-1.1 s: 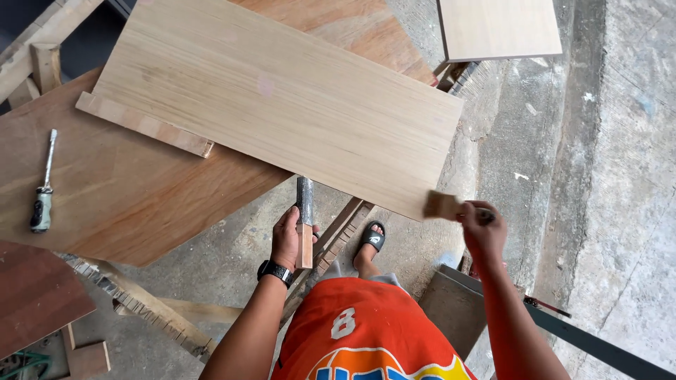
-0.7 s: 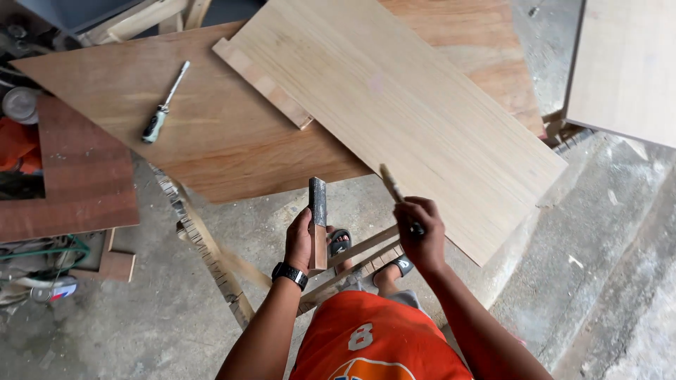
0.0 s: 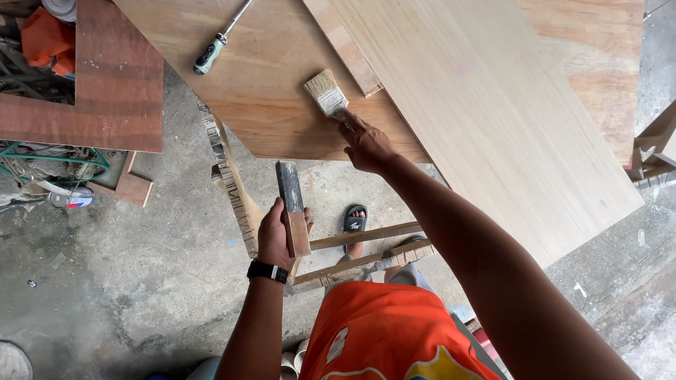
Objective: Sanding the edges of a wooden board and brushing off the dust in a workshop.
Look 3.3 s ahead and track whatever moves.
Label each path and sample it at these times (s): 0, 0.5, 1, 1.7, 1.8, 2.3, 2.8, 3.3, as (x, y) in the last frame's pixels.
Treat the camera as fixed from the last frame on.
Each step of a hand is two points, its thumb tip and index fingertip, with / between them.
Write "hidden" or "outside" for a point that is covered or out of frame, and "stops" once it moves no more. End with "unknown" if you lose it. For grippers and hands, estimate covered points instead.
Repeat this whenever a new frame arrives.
wooden sanding block with dark sandpaper: (293, 208) (289, 119) (310, 130) stops
long pale wooden board: (481, 95) (481, 95) (481, 95) (481, 95) (497, 90) (535, 104) (625, 95) (629, 51)
left hand: (283, 201)/(295, 205) (295, 126)/(275, 117) (330, 142)/(317, 127) (437, 171)/(425, 176) (438, 169)/(429, 175) (452, 165)/(440, 171) (536, 158)/(519, 162) (554, 79)/(570, 77)
right hand: (346, 152)/(339, 129) (434, 218)/(432, 208) (478, 253)/(487, 240) (500, 294)/(529, 284) (491, 285)/(520, 270) (485, 263)/(513, 245) (556, 222)/(593, 213) (656, 206)/(664, 203)

